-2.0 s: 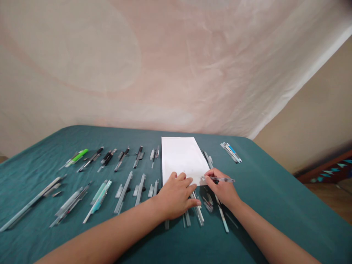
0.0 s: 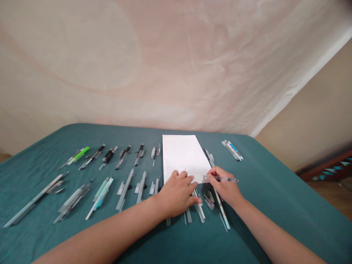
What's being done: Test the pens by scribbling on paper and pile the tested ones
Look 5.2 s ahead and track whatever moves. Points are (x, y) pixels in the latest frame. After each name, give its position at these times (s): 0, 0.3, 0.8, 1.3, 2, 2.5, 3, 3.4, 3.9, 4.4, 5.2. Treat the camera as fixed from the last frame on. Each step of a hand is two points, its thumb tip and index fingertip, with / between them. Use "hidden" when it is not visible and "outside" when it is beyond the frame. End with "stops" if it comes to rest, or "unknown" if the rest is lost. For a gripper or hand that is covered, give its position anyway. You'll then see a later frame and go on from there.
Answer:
clear grey retractable pen: (222, 179) (222, 180) (209, 180) (189, 194) (183, 201) (185, 198) (187, 195) (195, 185) (229, 148) (228, 148) (229, 151)
left hand: (203, 202)/(199, 185) (203, 202)/(199, 185) (202, 172)/(209, 170) (187, 162)/(189, 174) (183, 165)/(178, 180) (183, 161)/(180, 179) (183, 159)/(185, 176) (183, 159)/(192, 164) (187, 180)/(193, 182) (187, 182)/(193, 183) (189, 183)/(194, 184)
right hand: (211, 176)/(210, 178) (211, 176)/(209, 178) (205, 191)/(209, 200) (192, 204)/(190, 214) (189, 212)/(192, 221) (190, 209)/(191, 216) (192, 207)/(191, 212) (199, 194)/(199, 198) (236, 155)/(237, 158) (230, 155)/(233, 155) (225, 202)/(225, 201)

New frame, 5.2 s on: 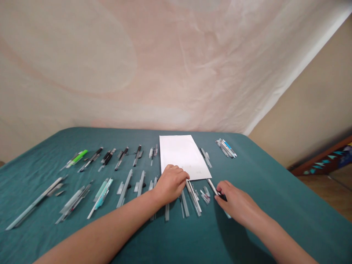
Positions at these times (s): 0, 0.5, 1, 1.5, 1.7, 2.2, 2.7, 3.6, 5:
white pen with mint end: (218, 196) (220, 189) (211, 198) (195, 192) (187, 196) (189, 192) (191, 197) (187, 198) (189, 201)
black ink refill: hidden hidden hidden (208, 183) (213, 187) (220, 180) (219, 174) hidden hidden
small metal pen tip: (218, 188) (218, 188) (218, 188) (218, 188) (218, 188) (218, 188) (218, 188) (218, 188) (207, 183)
left hand: (185, 180)/(190, 181) (185, 181)/(191, 182) (201, 184)/(201, 181) (198, 176)/(198, 181) (198, 178)/(200, 184) (203, 184)/(209, 190) (207, 188)/(213, 197) (202, 181)/(209, 192) (205, 186)/(211, 199)
right hand: (220, 196)/(220, 195) (224, 192)/(225, 195) (206, 189)/(206, 195) (211, 185)/(212, 188) (217, 188)/(218, 191) (224, 172)/(220, 169) (223, 170)/(221, 167) (222, 182)/(220, 180) (210, 185)/(208, 184)

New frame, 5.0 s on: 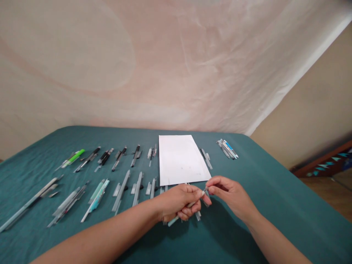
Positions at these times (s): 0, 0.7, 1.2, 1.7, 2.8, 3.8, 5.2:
white pen with mint end: (186, 209) (186, 212) (187, 211) (186, 211) (187, 211) (199, 197) (217, 172)
small metal pen tip: (207, 190) (206, 199) (206, 196) (207, 197) (208, 198) (214, 191) (199, 175)
left hand: (205, 190)/(211, 204) (208, 200)/(206, 212) (206, 201)/(205, 207) (205, 201)/(202, 201) (208, 200)/(204, 201) (204, 196)/(199, 206) (202, 208)/(201, 186)
right hand: (210, 189)/(208, 188) (207, 201)/(207, 204) (208, 199)/(207, 200) (208, 200)/(206, 200) (211, 199)/(207, 202) (216, 192)/(214, 197) (205, 175)/(203, 175)

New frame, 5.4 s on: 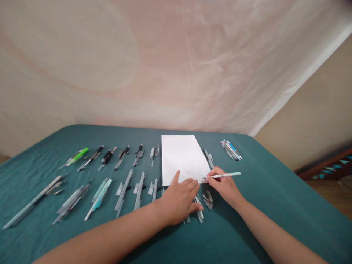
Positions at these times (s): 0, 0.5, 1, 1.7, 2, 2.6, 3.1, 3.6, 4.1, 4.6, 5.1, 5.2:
white pen with mint end: (223, 175) (220, 176) (221, 176) (221, 176) (222, 176) (228, 179) (225, 188) (226, 190) (220, 183) (213, 187) stops
small metal pen tip: (204, 179) (205, 178) (205, 179) (205, 180) (206, 179) (207, 171) (204, 173) (208, 165) (203, 171) (199, 178) hidden hidden
translucent pen cap: (210, 196) (210, 196) (210, 196) (210, 196) (210, 196) (210, 196) (211, 196) (205, 189) (189, 173) (191, 174) (197, 179) (198, 180)
left hand: (205, 208)/(204, 187) (205, 208)/(204, 188) (205, 207)/(204, 188) (205, 207)/(204, 188) (204, 207)/(204, 188) (203, 197)/(203, 188) (202, 200)/(208, 202) (208, 197)/(205, 187) (191, 170)/(190, 172) (193, 173)/(192, 174) (195, 173)/(201, 179) (194, 173)/(203, 182)
right hand: (209, 177)/(209, 179) (208, 178)/(208, 180) (208, 178)/(208, 180) (209, 179)/(209, 182) (209, 180)/(209, 182) (213, 176)/(211, 174) (219, 191)/(214, 192) (213, 192)/(212, 189) (219, 180)/(212, 174) (210, 187)/(207, 187) stops

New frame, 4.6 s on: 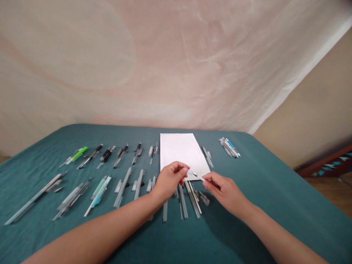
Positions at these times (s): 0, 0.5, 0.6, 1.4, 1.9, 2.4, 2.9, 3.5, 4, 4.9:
white pen with mint end: (209, 183) (208, 182) (208, 182) (204, 178) (212, 159) (238, 149) stops
translucent pen cap: (188, 171) (194, 176) (195, 177) (188, 171) (197, 147) hidden hidden hidden hidden hidden
left hand: (190, 170)/(189, 170) (191, 169)/(198, 175) (191, 169)/(200, 179) (185, 164)/(193, 170) (187, 168)/(190, 168) (188, 187)/(196, 186) (188, 183)/(194, 183) (184, 177)/(189, 178) (186, 181)/(190, 182) (186, 182)/(191, 183)
right hand: (207, 183)/(203, 183) (207, 183)/(202, 182) (208, 183)/(202, 183) (209, 181)/(201, 178) (222, 167)/(219, 168) (246, 156)/(246, 158) (238, 156)/(236, 157) (213, 171)/(211, 172) (211, 155)/(212, 154) (210, 159)/(211, 160)

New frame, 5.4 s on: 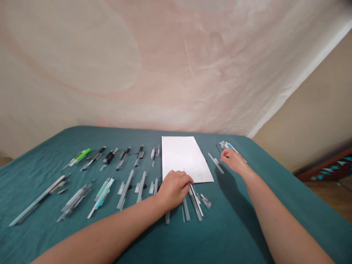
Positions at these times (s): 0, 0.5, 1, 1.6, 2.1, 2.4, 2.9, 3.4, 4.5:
clear pen barrel: (216, 163) (215, 162) (180, 165) (157, 149) (160, 151) (160, 152) (168, 156) (170, 159) (172, 158)
black ink refill: (218, 150) (221, 157) (187, 162) (184, 156) (185, 158) (183, 160) hidden hidden hidden
small clear pen tip: hidden hidden hidden hidden hidden hidden hidden (210, 160) (189, 167)
left hand: (189, 184)/(194, 185) (189, 181)/(194, 182) (187, 166)/(187, 167) (157, 147)/(160, 148) (163, 150)/(164, 151) (166, 151)/(166, 152) (172, 156)/(174, 156) (174, 158)/(175, 159) (177, 158)/(179, 159)
right hand: (223, 157)/(220, 158) (221, 166)/(223, 168) (191, 174)/(191, 176) (201, 162)/(193, 161) (200, 163)/(193, 162) (198, 164)/(193, 164) (209, 160)/(205, 158) (210, 161)/(209, 162) (191, 169)/(189, 166)

